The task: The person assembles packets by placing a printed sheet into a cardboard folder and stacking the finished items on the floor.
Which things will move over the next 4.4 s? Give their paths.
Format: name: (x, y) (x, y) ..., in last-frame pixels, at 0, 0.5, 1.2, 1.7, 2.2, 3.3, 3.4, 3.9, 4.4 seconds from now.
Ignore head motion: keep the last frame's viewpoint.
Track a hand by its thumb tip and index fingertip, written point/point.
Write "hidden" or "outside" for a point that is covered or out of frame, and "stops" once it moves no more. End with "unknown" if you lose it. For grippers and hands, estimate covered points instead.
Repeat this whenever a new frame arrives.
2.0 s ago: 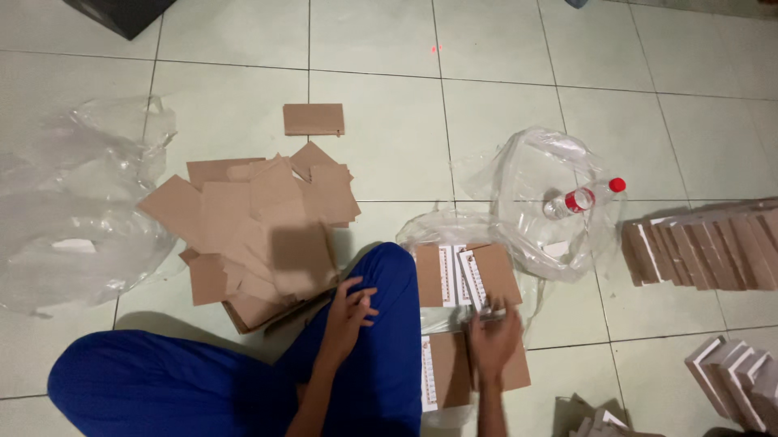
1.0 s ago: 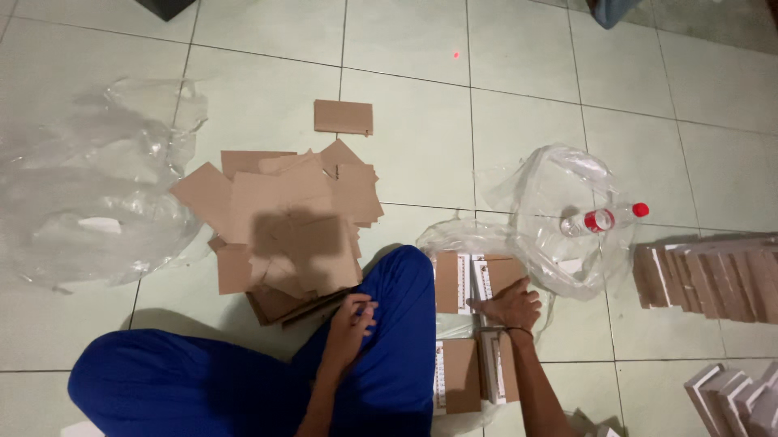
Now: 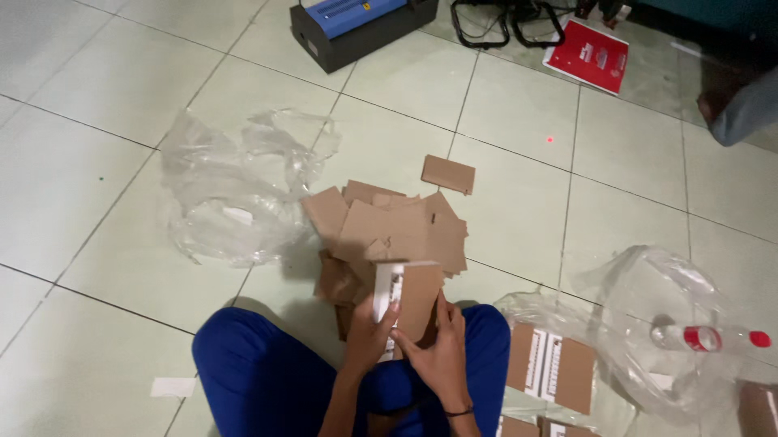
white printed booklet: (401, 306) (379, 316) (381, 312) (381, 311) (369, 309) (362, 305) (362, 307) (361, 312) (363, 316)
brown cardboard cover sheet: (421, 303) (401, 308) (430, 321) (432, 319) (423, 315) (425, 305) (425, 306) (428, 310) (431, 316)
left hand: (397, 310)/(395, 317) (383, 311)/(389, 305) (377, 300)/(370, 278) (375, 297)/(370, 285) (362, 296)/(350, 272) (355, 294)/(348, 281) (354, 295)/(349, 281) (353, 299)/(349, 284) (355, 303)/(350, 286)
right hand: (396, 341)/(443, 295) (383, 334)/(406, 292) (442, 295)/(430, 296) (442, 293)/(428, 290) (434, 289)/(422, 283) (428, 303)/(419, 306) (429, 305)/(420, 300) (429, 311)/(421, 303) (431, 317)/(422, 310)

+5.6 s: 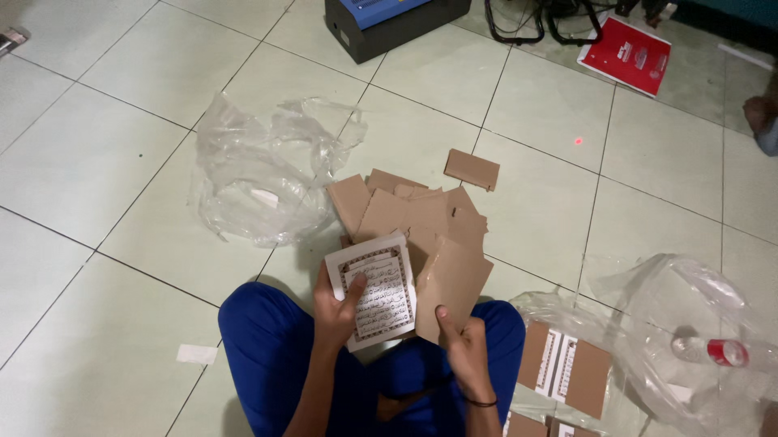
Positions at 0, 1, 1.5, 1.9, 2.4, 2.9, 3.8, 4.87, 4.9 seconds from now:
white printed booklet: (374, 293) (365, 291) (397, 286) (419, 295) (407, 303) (393, 306) (384, 310) (376, 303) (376, 303)
brown cardboard cover sheet: hidden hidden hidden (432, 295) (420, 296) (439, 309) (444, 315) (445, 297) (445, 297)
left hand: (363, 282)/(355, 266) (346, 284)/(336, 267) (387, 303)/(381, 280) (363, 304)/(357, 265) (399, 284)/(392, 266) (382, 287)/(377, 282) (377, 292)/(365, 279) (367, 285)/(352, 288) (367, 284)/(352, 286)
right hand: (442, 315)/(458, 346) (425, 305)/(421, 308) (452, 303)/(402, 333) (442, 319)/(439, 280) (401, 325)/(434, 285) (442, 299)/(453, 331) (454, 297)/(442, 301) (450, 307)/(439, 307) (450, 307)/(439, 307)

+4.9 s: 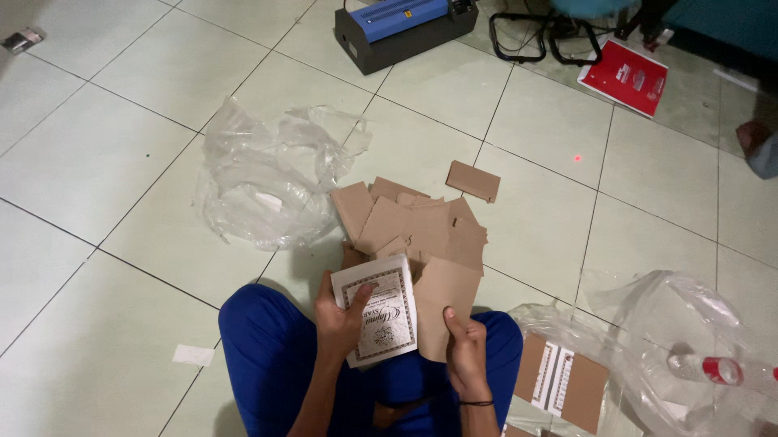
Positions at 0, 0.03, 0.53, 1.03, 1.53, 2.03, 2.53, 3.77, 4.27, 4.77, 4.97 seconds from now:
white printed booklet: (377, 311) (377, 311) (376, 307) (374, 306) (372, 306) (368, 306) (370, 308) (492, 411) outside outside hidden
brown cardboard cover sheet: (444, 307) (444, 307) (445, 305) (444, 298) (449, 297) (438, 294) (430, 285) stops
left hand: (368, 292)/(353, 295) (368, 292)/(354, 293) (365, 288)/(352, 287) (364, 287)/(350, 283) (358, 290)/(344, 286) (349, 291)/(333, 284) (347, 293)/(335, 287) outside/(499, 423) outside (549, 436)/(548, 404) (551, 404)/(540, 368)
right hand: (449, 317)/(438, 317) (449, 317)/(438, 317) (449, 317)/(438, 316) (445, 324)/(454, 354) (449, 324)/(444, 332) (439, 321)/(434, 317) (442, 319)/(462, 313) outside outside outside outside

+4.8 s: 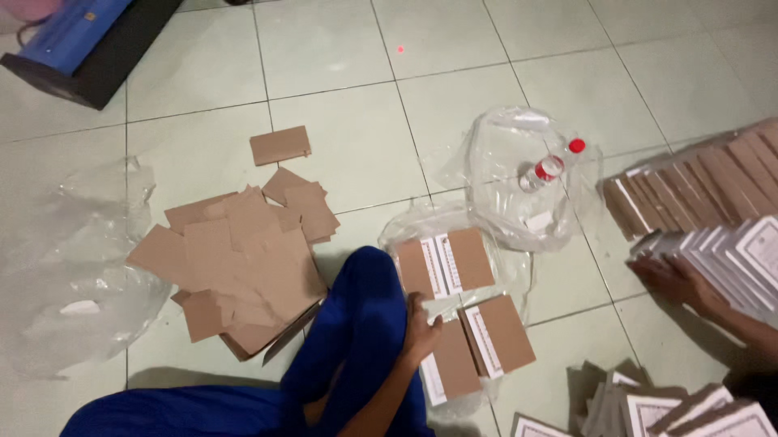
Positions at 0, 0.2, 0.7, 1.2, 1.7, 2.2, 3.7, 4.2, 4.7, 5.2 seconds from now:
white printed booklet: (421, 268) (421, 268) (413, 269) (426, 271) (414, 302) (322, 296) (228, 277) (228, 281) (221, 282) (220, 283)
left hand: (443, 318)/(429, 294) (431, 293)/(410, 270) (416, 284)/(417, 285) (425, 276)/(421, 276) (397, 311)/(394, 301) (332, 308)/(319, 303) (208, 266)/(196, 265) (205, 268)/(190, 264) (196, 267)/(188, 272) (195, 269)/(184, 270)
right hand: (477, 399)/(474, 401) (452, 324)/(452, 320) (420, 292)/(437, 277) (435, 291)/(442, 291) (424, 303)/(420, 293) (333, 327)/(327, 308) (263, 241)/(282, 249) (245, 235)/(265, 241) (247, 237)/(264, 244) (249, 237)/(257, 247)

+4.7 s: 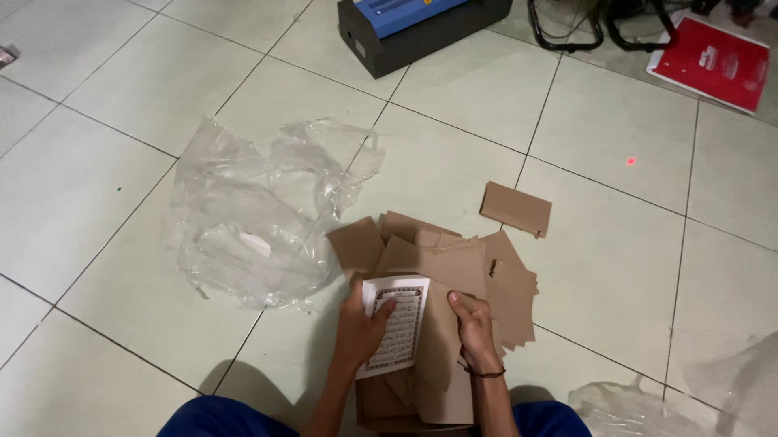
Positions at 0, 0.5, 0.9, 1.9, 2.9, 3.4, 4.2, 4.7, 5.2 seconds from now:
white printed booklet: (393, 325) (392, 326) (391, 328) (395, 326) (384, 318) (385, 317) (373, 305) (378, 306) (378, 308)
brown cardboard cover sheet: (442, 334) (443, 333) (445, 335) (451, 337) (445, 314) (448, 314) (430, 278) (435, 275) (443, 278)
left hand: (395, 306)/(381, 302) (393, 307)/(381, 299) (392, 309)/(380, 301) (389, 310)/(382, 300) (380, 300)/(364, 284) (378, 299)/(366, 281) (370, 285)/(331, 283) (367, 290)/(348, 278) (369, 292)/(356, 280)
right hand: (452, 301)/(466, 323) (453, 303)/(453, 318) (454, 304)/(461, 326) (455, 299)/(449, 310) (448, 304)/(444, 316) (446, 301)/(448, 315) (429, 308)/(428, 311) (437, 306)/(435, 306) (446, 315)/(442, 315)

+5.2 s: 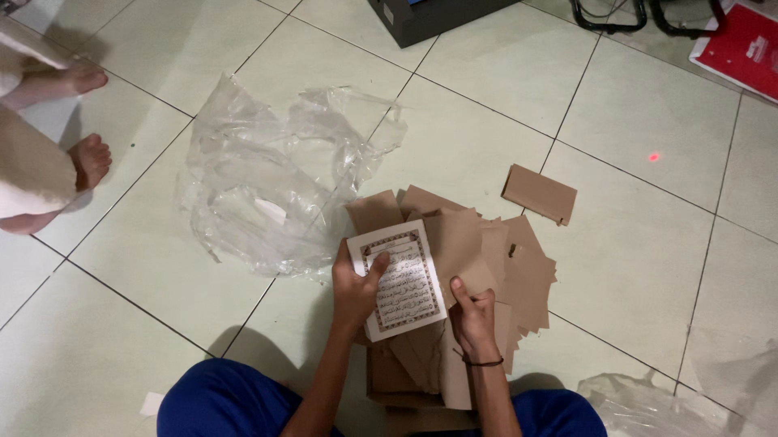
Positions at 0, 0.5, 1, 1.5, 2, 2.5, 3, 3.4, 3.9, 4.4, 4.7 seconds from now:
white printed booklet: (397, 280) (399, 278) (400, 292) (390, 287) (386, 306) (430, 286) (444, 268) (414, 271) (404, 292) (432, 352) (425, 355)
brown cardboard cover sheet: (459, 257) (460, 251) (468, 298) (461, 291) (453, 314) (480, 285) (509, 254) (491, 245) (477, 298) stops
left hand: (389, 263)/(376, 250) (389, 264)/(376, 251) (403, 274)/(384, 245) (389, 273)/(379, 251) (380, 280)/(379, 256) (411, 317)/(412, 289) (426, 279)/(420, 248) (407, 274)/(393, 245) (398, 286)/(385, 284) (434, 388)/(408, 368) (441, 397)/(399, 381)
right hand: (460, 295)/(456, 295) (461, 288)/(461, 299) (458, 309)/(463, 297) (457, 293)/(462, 288) (463, 319)/(457, 294) (523, 302)/(475, 326) (491, 302)/(486, 277) (451, 309)/(455, 273) (454, 363)/(504, 344) (408, 414)/(466, 369) (423, 401)/(448, 358)

